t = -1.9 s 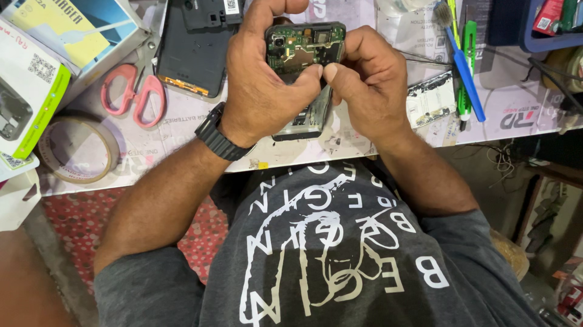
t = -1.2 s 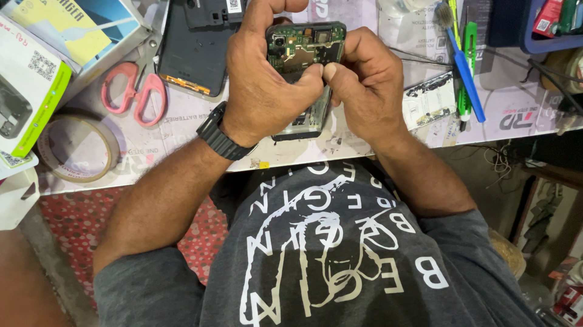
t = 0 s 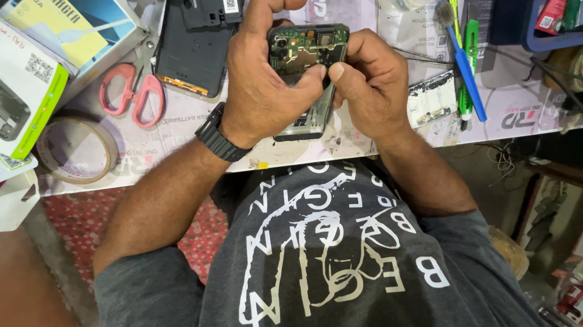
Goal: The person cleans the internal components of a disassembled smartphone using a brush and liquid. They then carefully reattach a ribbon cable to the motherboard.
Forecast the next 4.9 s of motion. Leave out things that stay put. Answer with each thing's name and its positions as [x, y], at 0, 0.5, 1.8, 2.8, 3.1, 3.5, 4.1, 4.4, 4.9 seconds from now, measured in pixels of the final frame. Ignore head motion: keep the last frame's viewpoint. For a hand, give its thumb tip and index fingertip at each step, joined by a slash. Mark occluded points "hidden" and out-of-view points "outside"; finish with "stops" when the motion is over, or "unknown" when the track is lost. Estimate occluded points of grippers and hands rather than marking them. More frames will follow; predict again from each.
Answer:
left hand: [318, 66]/[297, 10] [321, 66]/[297, 8] [317, 79]/[297, 11] [319, 80]/[305, 10] [325, 76]/[306, 8] [324, 77]/[306, 11] [313, 80]/[304, 13] [322, 83]/[306, 15] [322, 80]/[306, 12]
right hand: [338, 64]/[332, 60] [334, 66]/[330, 61] [336, 89]/[338, 67] [341, 77]/[338, 65] stops

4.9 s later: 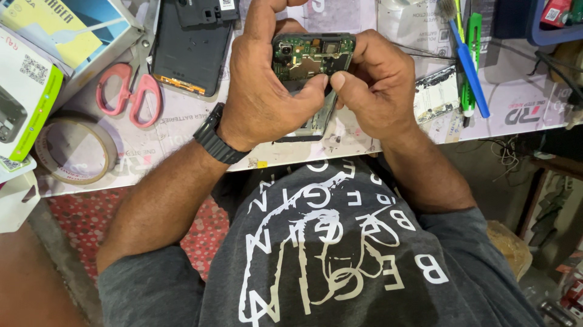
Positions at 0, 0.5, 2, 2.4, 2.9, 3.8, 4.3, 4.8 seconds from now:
left hand: [319, 76]/[300, 7] [320, 73]/[301, 5] [322, 75]/[301, 14] [319, 78]/[299, 17] [314, 79]/[291, 1] [320, 82]/[293, 0] [320, 83]/outside [320, 82]/[295, 3]
right hand: [338, 74]/[336, 60] [342, 77]/[336, 63] [343, 75]/[342, 63] [349, 81]/[341, 68] [340, 80]/[343, 68] [345, 83]/[340, 66] stops

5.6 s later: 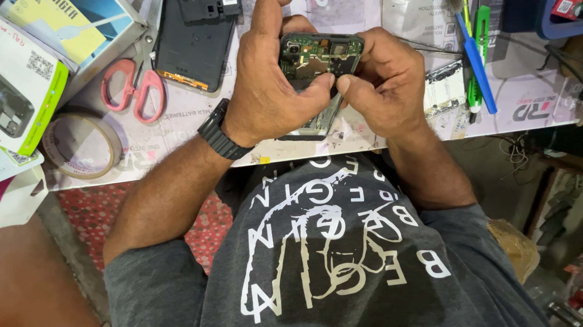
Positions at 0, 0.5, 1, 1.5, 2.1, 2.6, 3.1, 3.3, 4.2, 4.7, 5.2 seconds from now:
left hand: [324, 75]/outside [326, 73]/outside [329, 73]/outside [332, 72]/outside [335, 70]/[316, 2] [336, 70]/outside [326, 66]/outside [317, 64]/[305, 2] [306, 51]/[305, 19] [308, 52]/[307, 21] [312, 54]/[310, 16]
right hand: [344, 77]/[342, 58] [345, 80]/[345, 60] [349, 72]/[347, 62] [350, 82]/[347, 63] [349, 76]/[351, 66] [346, 75]/[350, 67] [344, 71]/[343, 59] [347, 73]/[343, 57] [314, 102]/[332, 33] [320, 94]/[325, 52] [341, 68]/[342, 65]

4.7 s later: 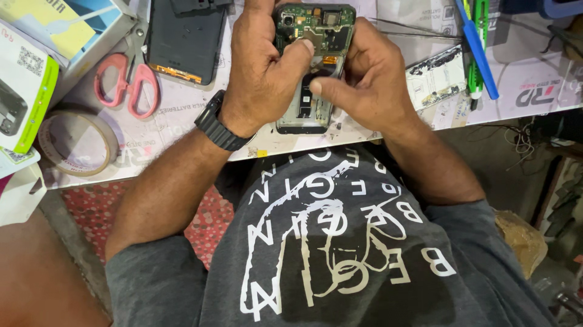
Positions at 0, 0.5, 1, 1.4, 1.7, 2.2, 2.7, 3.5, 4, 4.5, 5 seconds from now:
left hand: [301, 42]/[299, 10] [305, 44]/[301, 5] [308, 45]/[308, 3] [319, 49]/outside [331, 57]/[305, 2] [330, 60]/[308, 6] [323, 58]/[308, 7] [323, 52]/[310, 7] [312, 51]/[309, 12] [309, 50]/[308, 18] [305, 48]/[304, 27]
right hand: [315, 86]/[319, 42] [337, 59]/[337, 55] [335, 56]/[331, 49] [337, 61]/[335, 51] [341, 63]/[339, 56] [339, 65]/[340, 61] [345, 67]/[336, 52] [343, 61]/[334, 51] [339, 63]/[329, 44] [339, 63]/[335, 52] [334, 78]/[322, 39]

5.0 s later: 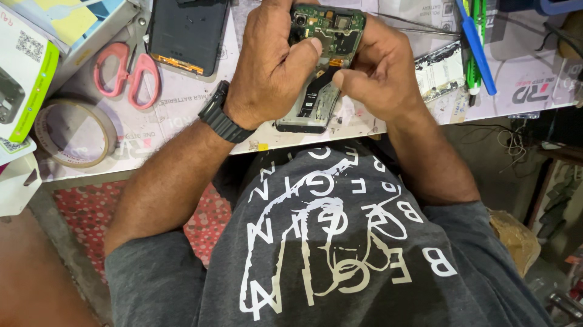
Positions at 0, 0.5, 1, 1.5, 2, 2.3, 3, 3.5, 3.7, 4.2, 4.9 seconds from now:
disassembled smartphone with exposed green motherboard: [315, 67] [314, 67] [316, 64] [319, 61] [324, 59] [324, 58] [323, 58] [325, 60] [324, 60] [334, 52] [338, 53]
left hand: [309, 43]/[308, 21] [307, 42]/[305, 10] [308, 34]/[305, 12] [309, 39]/[309, 37] [316, 65]/[320, 17] [313, 65]/[320, 17] [312, 62]/[317, 19] [315, 68]/[318, 15] [315, 65]/[313, 21] [318, 78]/[316, 31] [316, 87]/[327, 39]
right hand: [338, 73]/[326, 34] [331, 74]/[322, 33] [311, 87]/[324, 36] [318, 77]/[324, 44] [324, 72]/[327, 44] [328, 70]/[329, 43] [339, 68]/[331, 40] [340, 67]/[332, 43] [336, 66]/[330, 45] [351, 55]/[345, 44] [363, 52]/[361, 37]

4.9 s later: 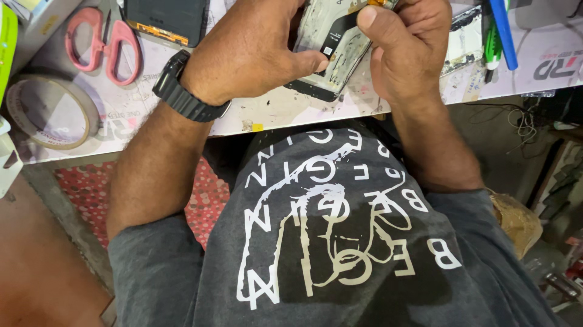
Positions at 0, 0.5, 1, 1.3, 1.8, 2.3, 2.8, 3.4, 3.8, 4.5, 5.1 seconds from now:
left hand: [315, 62]/[327, 6] [323, 61]/[329, 7] [326, 63]/outside [324, 60]/[329, 2] [330, 63]/[332, 8] [332, 44]/outside [327, 31]/outside [329, 27]/outside [329, 28]/outside [336, 30]/outside [333, 27]/outside
right hand: [368, 20]/[366, 1] [371, 18]/[371, 5] [377, 9]/outside [378, 11]/outside [379, 10]/outside [365, 13]/outside [352, 29]/outside [351, 22]/outside [352, 23]/outside [361, 19]/outside [364, 9]/outside

